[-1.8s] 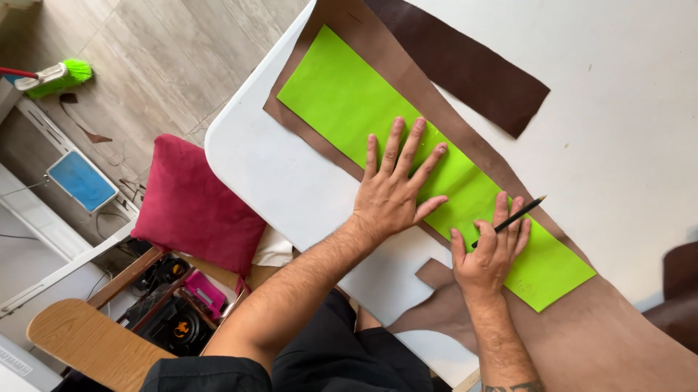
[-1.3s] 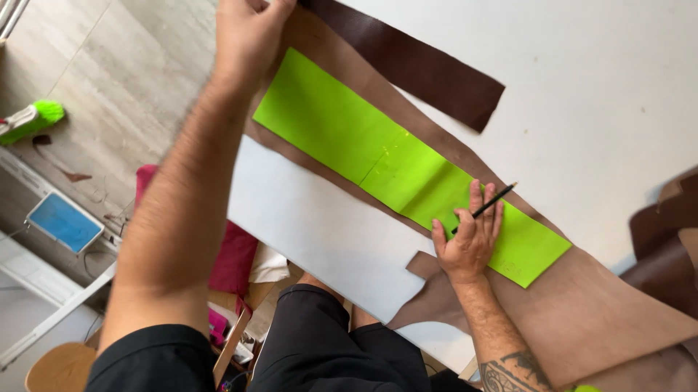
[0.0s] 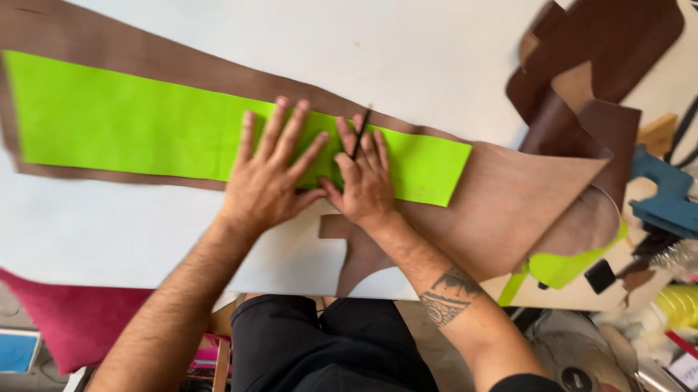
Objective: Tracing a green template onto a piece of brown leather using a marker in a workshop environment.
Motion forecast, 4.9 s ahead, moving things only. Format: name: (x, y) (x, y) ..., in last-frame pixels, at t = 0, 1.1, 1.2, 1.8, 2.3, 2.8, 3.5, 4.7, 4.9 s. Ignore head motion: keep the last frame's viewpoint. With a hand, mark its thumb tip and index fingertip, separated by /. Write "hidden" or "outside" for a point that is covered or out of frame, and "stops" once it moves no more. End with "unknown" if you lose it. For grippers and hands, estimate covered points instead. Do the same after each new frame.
green paper template: (224, 133) (291, 152) (282, 155) (271, 144) (258, 141) (251, 138) (271, 141) (256, 132) (256, 132)
large light brown leather piece: (447, 223) (365, 169) stops
black pen: (360, 135) (452, 167) (452, 167) (447, 167) (359, 148) (384, 138) (417, 162) (155, 110) (194, 96)
left hand: (333, 194)/(329, 131) (294, 199)/(271, 119) (289, 199)/(262, 113) (272, 174)/(229, 101) (265, 168)/(223, 94) (261, 166)/(221, 93) (260, 170)/(217, 99) (210, 139)/(150, 97) (203, 139)/(147, 94)
right hand: (318, 176)/(338, 161) (401, 192)/(425, 175) (400, 195)/(422, 179) (396, 193)/(420, 178) (317, 195)/(335, 175) (333, 182)/(358, 155) (357, 191)/(390, 172) (159, 141)/(172, 103) (179, 90)/(193, 90)

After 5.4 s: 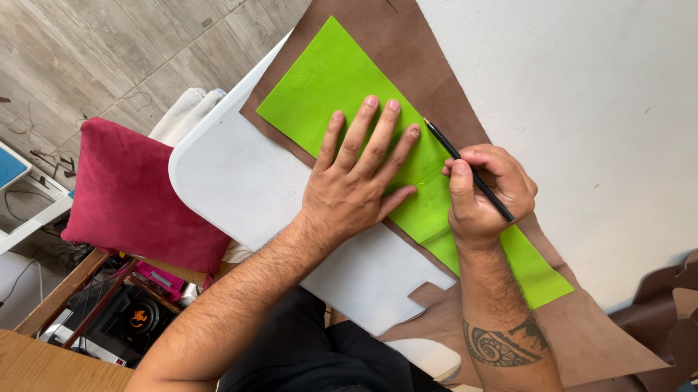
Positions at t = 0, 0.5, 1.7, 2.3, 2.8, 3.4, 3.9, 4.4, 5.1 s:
black pen: (469, 170) (458, 157) (447, 144) (435, 132) (422, 120) (464, 154) (439, 344) outside (483, 379)
wooden chair with red cushion: (133, 231) (133, 231) (133, 231) (133, 231) (133, 231) (133, 231) (133, 231) (142, 232) (163, 250)
left hand: (422, 187)/(418, 126) (420, 185)/(416, 127) (396, 163)/(380, 96) (393, 153)/(385, 91) (389, 153)/(383, 89) (392, 158)/(385, 93) (330, 251)/(323, 213) (215, 336)/(199, 317) (231, 349)/(224, 347)
right hand: (463, 157)/(466, 161) (449, 143)/(451, 146) (439, 135)/(444, 131) (423, 118)/(429, 117) (409, 104)/(414, 103) (462, 154)/(464, 144) (404, 351)/(415, 324) (433, 391)/(452, 373) (443, 380)/(471, 357)

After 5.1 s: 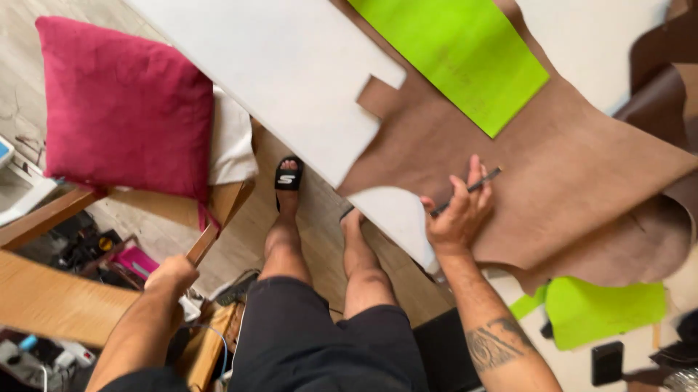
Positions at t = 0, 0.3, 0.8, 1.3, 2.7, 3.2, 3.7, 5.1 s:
green paper template: (442, 38) (442, 38) (442, 38) (442, 38) (442, 38) (442, 38) (442, 38) (375, 110)
large light brown leather piece: (491, 152) (491, 152) (491, 152) (491, 152) (491, 152) (491, 152) (491, 152) (452, 234)
black pen: (467, 192) (474, 191) (465, 198) (459, 200) (477, 207) (483, 236) (489, 271) (523, 246)
wooden chair with red cushion: (120, 163) (186, 190) (237, 225) (224, 230) (262, 170) stops
left hand: (194, 271)/(188, 275) (254, 290)/(246, 291) (303, 245)/(290, 250) (255, 283)/(250, 282) (327, 34)/outside (318, 42)/outside (312, 126)/(323, 90) (364, 164)/(401, 113)
right hand: (419, 202)/(451, 177) (428, 207)/(456, 178) (424, 218)/(449, 187) (421, 221)/(447, 192) (441, 216)/(458, 195) unknown

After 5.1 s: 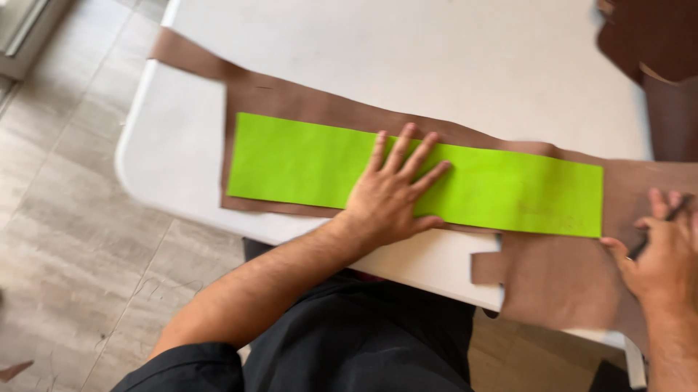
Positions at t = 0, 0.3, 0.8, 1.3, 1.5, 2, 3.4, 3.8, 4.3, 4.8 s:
green paper template: (420, 176) (429, 173) (448, 179) (434, 169) (433, 168) (437, 171) (370, 159) (363, 162) (367, 156) (368, 163)
large light brown leather piece: (573, 256) (542, 252) (630, 260) stops
black pen: (660, 226) (555, 185) (488, 158) (489, 157) (485, 156) (484, 157) (394, 137) (394, 145) (387, 141) (387, 133)
left hand: (447, 225)/(452, 161) (452, 227)/(456, 160) (454, 223)/(448, 147) (443, 203)/(431, 150) (440, 199)/(433, 149) (421, 192)/(406, 168) (286, 148)/(281, 151) (283, 146)/(278, 150) (329, 137)/(329, 131) (350, 169)/(332, 124)
right hand: (605, 237)/(639, 229) (502, 220)/(531, 194) (455, 180)/(475, 171) (456, 180)/(473, 168) (454, 180)/(471, 166) (457, 184)/(471, 168) (368, 182)/(384, 157) (359, 185)/(395, 165) (356, 176)/(378, 153) (361, 162)/(372, 146)

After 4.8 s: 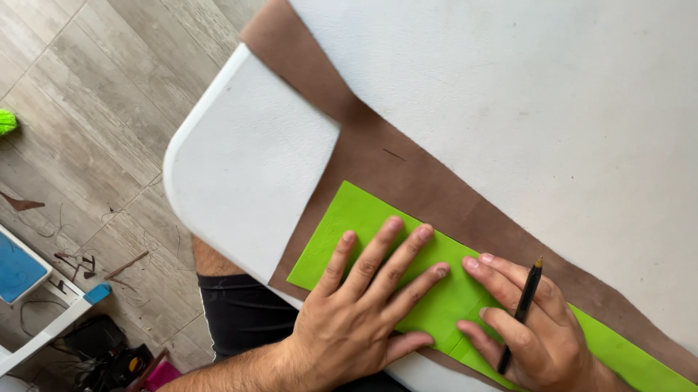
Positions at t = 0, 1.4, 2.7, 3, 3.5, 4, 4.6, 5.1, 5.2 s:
green paper template: (464, 310) (469, 299) (466, 298) (465, 296) (448, 297) stops
large light brown leather piece: (469, 218) (446, 191) (387, 143) stops
black pen: (520, 316) (519, 211) (524, 213) (524, 212) (544, 206) (430, 212) (433, 217) (424, 214) (423, 215)
left hand: (442, 340)/(449, 261) (419, 289)/(402, 247) (421, 293)/(395, 226) (417, 288)/(391, 227) (425, 298)/(400, 215) (408, 295)/(393, 216) (403, 283)/(394, 216) (398, 281)/(392, 215) (395, 281)/(390, 217)
right hand: (460, 326)/(488, 317) (454, 240)/(482, 222) (455, 242)/(486, 224) (454, 242)/(486, 225) (501, 250)/(501, 213) (407, 197)/(400, 178) (388, 196)/(398, 190) (383, 199)/(393, 192) (383, 200)/(394, 191)

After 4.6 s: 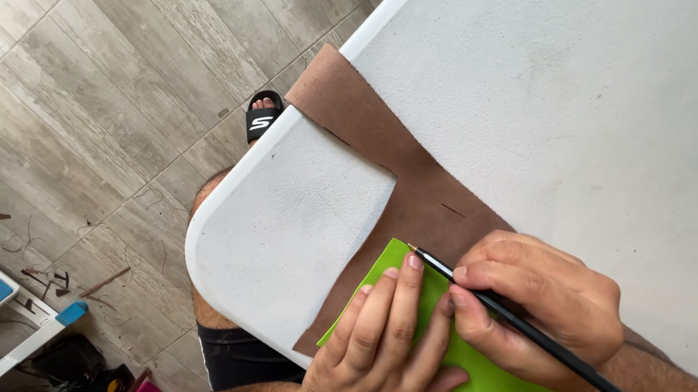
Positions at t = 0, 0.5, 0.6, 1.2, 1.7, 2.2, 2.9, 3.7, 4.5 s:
black pen: (513, 319) (499, 312) (496, 311) (494, 308) (543, 289) (545, 226) (497, 269) (473, 267) (458, 275)
left hand: (468, 385)/(448, 295) (463, 384)/(446, 295) (461, 384)/(444, 296) (456, 388)/(443, 297) (456, 377)/(444, 295) (459, 377)/(439, 299) (459, 380)/(425, 293) outside/(427, 291) (455, 387)/(432, 295)
right hand: (452, 285)/(463, 277) (444, 285)/(455, 277) (443, 284)/(455, 274) (441, 281)/(453, 269) (487, 253)/(492, 247) (461, 225)/(462, 219) (426, 243)/(442, 233) (418, 253)/(446, 224) (416, 258)/(440, 242)

